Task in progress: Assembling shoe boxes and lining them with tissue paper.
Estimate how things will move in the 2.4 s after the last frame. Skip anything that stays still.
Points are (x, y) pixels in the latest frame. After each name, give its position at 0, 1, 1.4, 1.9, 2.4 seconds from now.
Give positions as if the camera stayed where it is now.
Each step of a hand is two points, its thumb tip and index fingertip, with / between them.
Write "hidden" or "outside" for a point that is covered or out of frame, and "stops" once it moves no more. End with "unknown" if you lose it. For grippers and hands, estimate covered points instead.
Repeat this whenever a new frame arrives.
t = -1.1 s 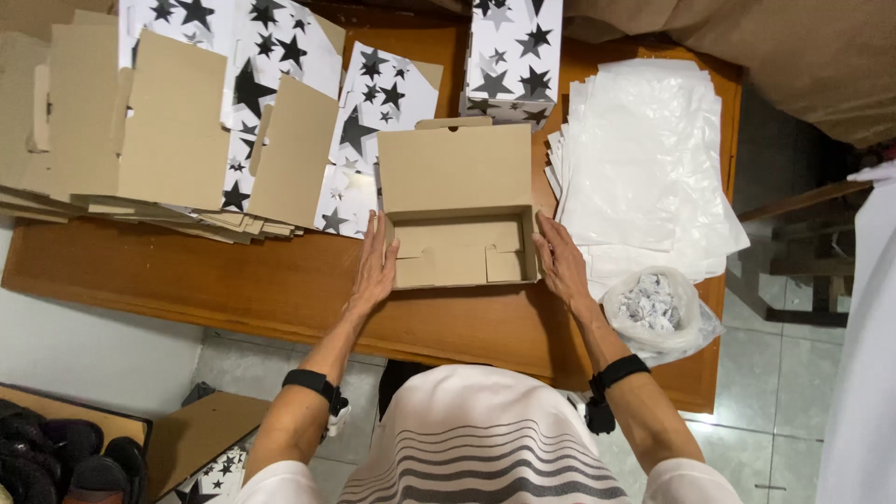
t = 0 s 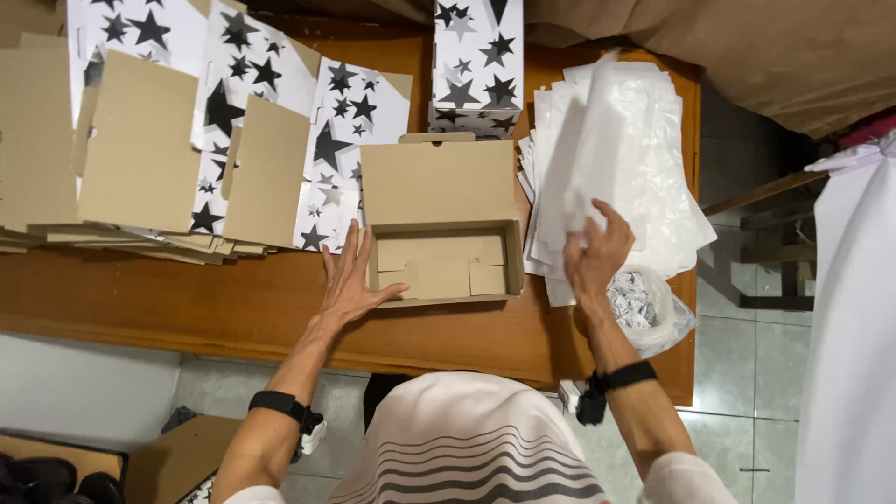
white tissue paper sheet: (595, 154) (434, 246) (436, 271) (443, 267) (439, 263)
left hand: (404, 291)/(366, 226) (418, 287)/(424, 263) (401, 300)/(418, 268) (423, 287)/(418, 262) (420, 244)/(419, 240)
right hand: (578, 224)/(582, 215) (430, 290)/(436, 278) (463, 283)/(463, 267) (591, 297)/(603, 291) (591, 269)/(603, 271)

